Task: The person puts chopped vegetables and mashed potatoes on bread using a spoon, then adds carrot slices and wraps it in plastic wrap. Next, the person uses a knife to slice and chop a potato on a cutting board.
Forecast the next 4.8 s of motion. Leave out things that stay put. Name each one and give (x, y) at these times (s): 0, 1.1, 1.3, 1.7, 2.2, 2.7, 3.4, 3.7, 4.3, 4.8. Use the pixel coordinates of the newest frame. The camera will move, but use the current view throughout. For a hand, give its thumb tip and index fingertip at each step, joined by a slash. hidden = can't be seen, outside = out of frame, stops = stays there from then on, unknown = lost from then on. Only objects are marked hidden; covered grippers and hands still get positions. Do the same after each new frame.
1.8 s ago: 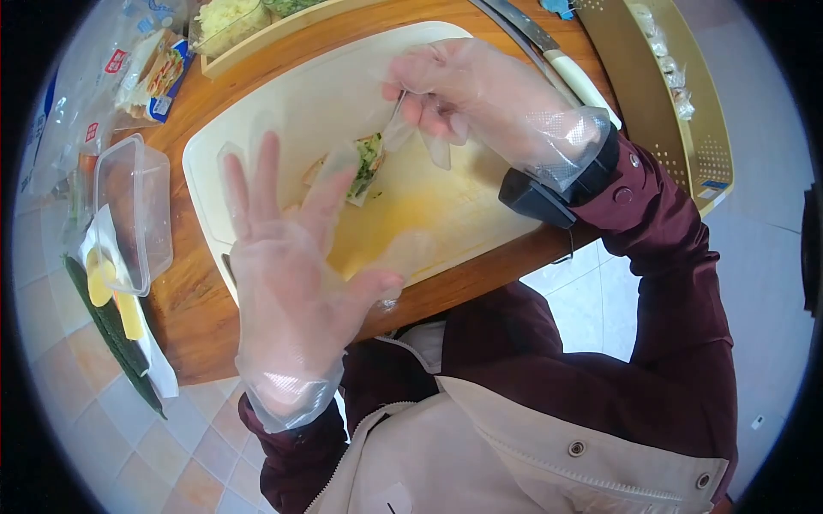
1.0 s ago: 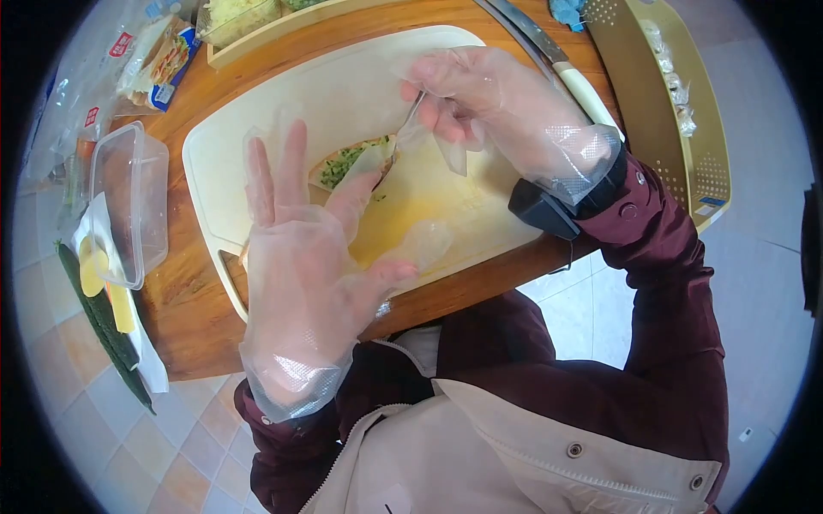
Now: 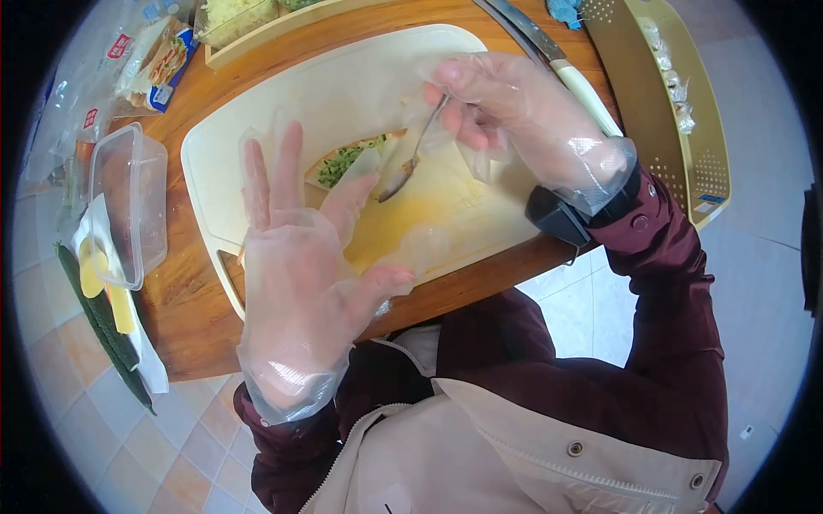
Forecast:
metal spoon: (419, 144) (423, 158) (425, 152) (418, 130) (398, 124) (393, 122) (394, 128) (414, 118) (412, 117) (382, 123)
left hand: (426, 270)/(352, 183) (355, 323)/(262, 240) (293, 326)/(233, 279) (238, 318)/(200, 291) (228, 310)/(203, 287) (216, 315)/(199, 289) (219, 323)/(195, 294) stops
right hand: (440, 71)/(431, 113) (463, 103)/(442, 126) (464, 90)/(444, 118) (443, 65)/(435, 104) (402, 42)/(412, 87) (381, 44)/(404, 93) (446, 52)/(432, 92) (459, 55)/(442, 87) (459, 48)/(442, 84) (432, 55)/(416, 90)

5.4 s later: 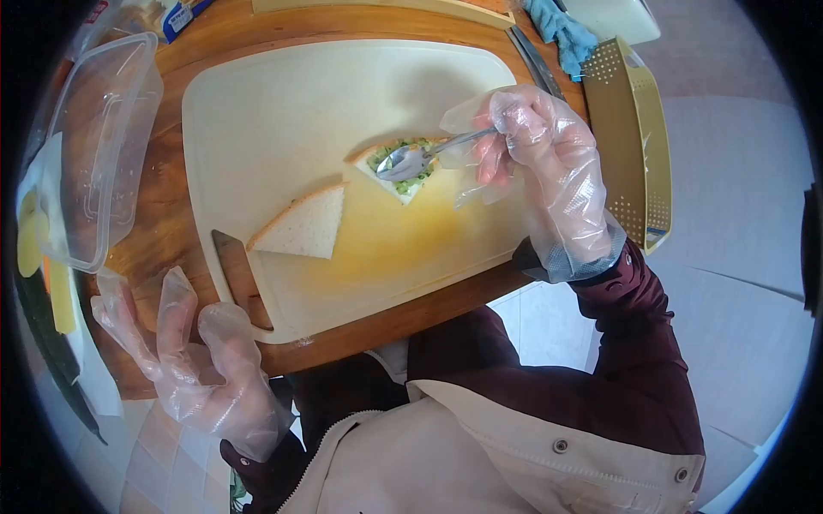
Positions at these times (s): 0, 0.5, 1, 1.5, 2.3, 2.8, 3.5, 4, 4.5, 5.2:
metal spoon: (438, 146) (446, 146) (457, 155) (468, 151) (540, 122) (564, 187) (546, 209) stops
triangular white bread slice: (305, 226) (305, 226) (305, 226) (305, 226) (305, 226) (305, 226) (320, 233) (328, 208) (407, 169) (464, 175)
left hand: (210, 324)/(184, 285) (216, 325)/(182, 288) (222, 327)/(185, 291) (215, 332)/(192, 297) (224, 331)/(179, 293) (253, 341)/(199, 299) (336, 284)/(311, 224) (342, 258)/(326, 203) (393, 203)/(395, 153) (473, 243)/(428, 123)
right hand: (513, 99)/(479, 120) (522, 103)/(482, 113) (536, 112)/(495, 124) (543, 114)/(504, 125) (622, 121)/(581, 111) (612, 198)/(587, 189) (585, 205)/(566, 207) (590, 205)/(565, 206) (588, 205)/(556, 198) (589, 205)/(564, 203)

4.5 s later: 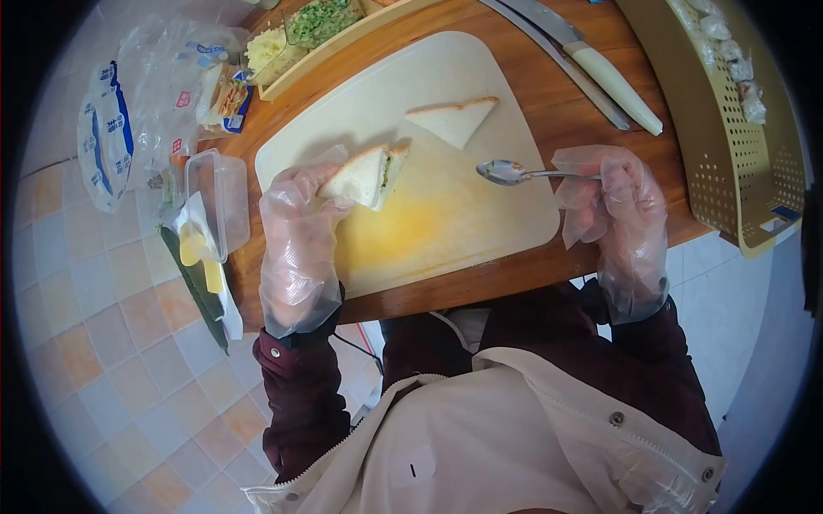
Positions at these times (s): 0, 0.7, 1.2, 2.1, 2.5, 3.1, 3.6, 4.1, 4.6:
metal spoon: (536, 173) (536, 173) (537, 173) (542, 165) (577, 152) (352, 107) (311, 132) (304, 147) (324, 104)
triangular white bread slice: (360, 177) (364, 177) (391, 166) (391, 161) (360, 177) (360, 177) (351, 185) (356, 179) (362, 180)
left hand: (338, 208)/(333, 174) (363, 234)/(326, 151) (437, 285)/(367, 142) (417, 258)/(365, 141) (285, 303)/(252, 232) (266, 229)/(271, 185) (299, 219)/(316, 185) (310, 207)/(322, 187) (340, 228)/(338, 168)
right hand: (612, 158)/(574, 157) (609, 158)/(576, 163) (613, 160)/(578, 165) (611, 162)/(581, 162) (644, 187)/(607, 147) (422, 67)/(399, 57) (377, 106)/(352, 98) (362, 114)/(342, 115) (398, 72)/(372, 70)

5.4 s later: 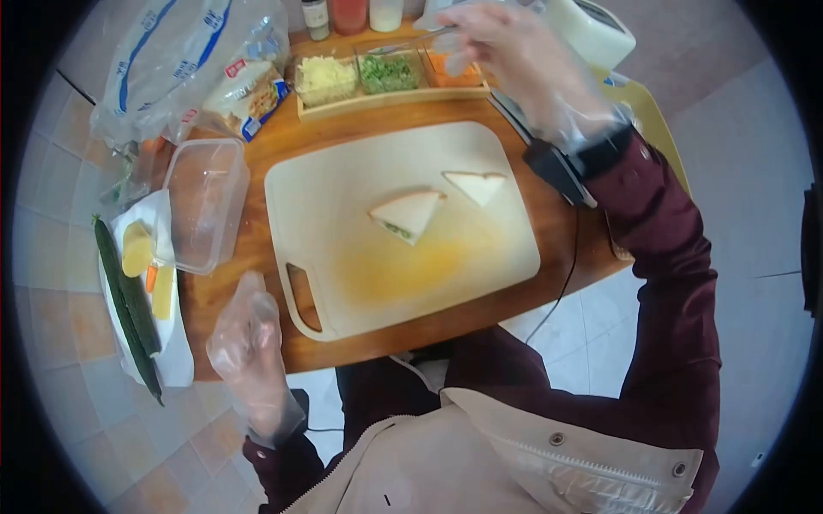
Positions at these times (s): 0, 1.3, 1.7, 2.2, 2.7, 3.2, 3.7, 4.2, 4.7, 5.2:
metal spoon: (444, 18) (343, 58) (350, 51) (382, 50) (446, 184) (479, 168) (490, 161) (487, 162) (458, 183) (460, 184)
triangular white bread slice: (409, 212) (409, 212) (409, 212) (409, 212) (409, 212) (419, 210) (434, 205) (431, 207) (412, 216) (412, 216)
spoonful of mashed potato: hidden hidden (326, 67) (348, 58) (413, 190) (449, 169) (460, 160) (457, 162) (427, 193) (432, 194)
left hand: (272, 318)/(253, 282) (241, 296)/(247, 317) (244, 314)/(247, 312) (245, 312)/(237, 299) (303, 292)/(282, 228) (426, 263)/(421, 169) (436, 216)/(441, 182) (421, 221)/(425, 179) (414, 294)/(403, 189) (427, 280)/(409, 180)
right hand: (452, 6)/(434, 23) (352, 36)/(344, 56) (371, 29)/(358, 43) (416, 27)/(398, 40) (489, 158)/(464, 175) (525, 148)/(496, 163) (538, 143)/(507, 154) (531, 145)/(500, 158) (487, 161)/(465, 180) (483, 161)/(462, 175)

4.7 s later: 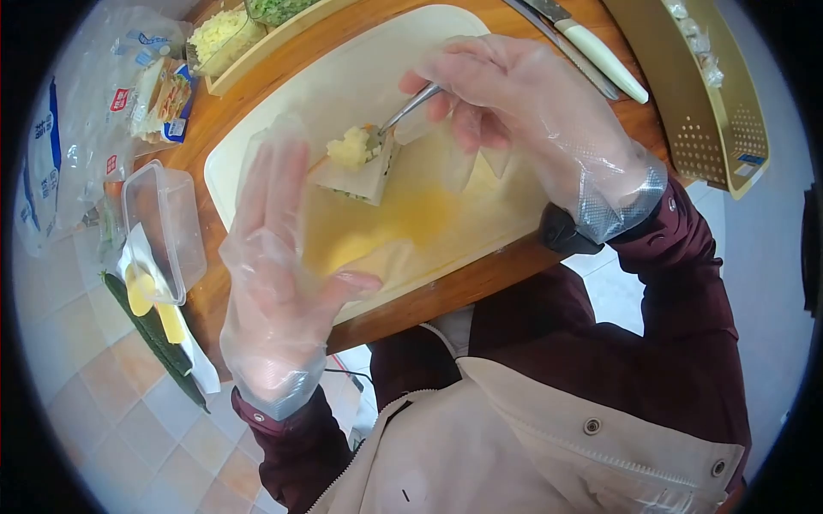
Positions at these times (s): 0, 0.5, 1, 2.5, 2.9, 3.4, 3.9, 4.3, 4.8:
left hand: (378, 290)/(305, 161) (390, 271)/(314, 140) (399, 272)/(341, 153) (392, 288)/(320, 148) (377, 297)/(291, 149) (397, 295)/(304, 139) (395, 298)/(308, 137) (395, 297)/(314, 134) (414, 295)/(326, 123)
right hand: (438, 65)/(415, 102) (426, 67)/(409, 96) (423, 69)/(410, 99) (432, 72)/(418, 95) (431, 73)/(416, 97) (434, 62)/(412, 94) (428, 60)/(412, 90) (425, 64)/(413, 92) (417, 84)/(407, 97)

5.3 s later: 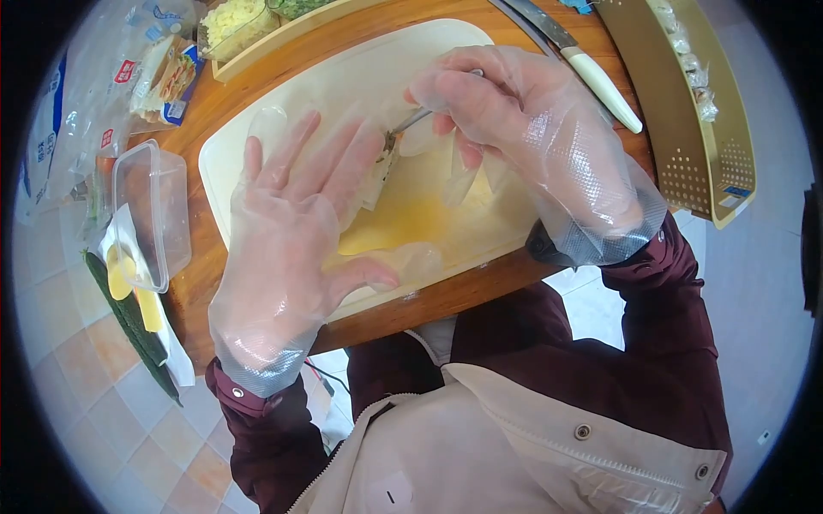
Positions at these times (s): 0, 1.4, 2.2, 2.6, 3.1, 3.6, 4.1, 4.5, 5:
metal spoon: (409, 122) (419, 116) (419, 123) (439, 120) (448, 113) (406, 95) (354, 108) outside outside
right hand: (433, 90)/(420, 107) (440, 77)/(419, 95) (445, 69)/(425, 95) (476, 63)/(453, 85) (498, 33)/(470, 58) (460, 47)/(431, 63) (405, 80)/(391, 81) unknown

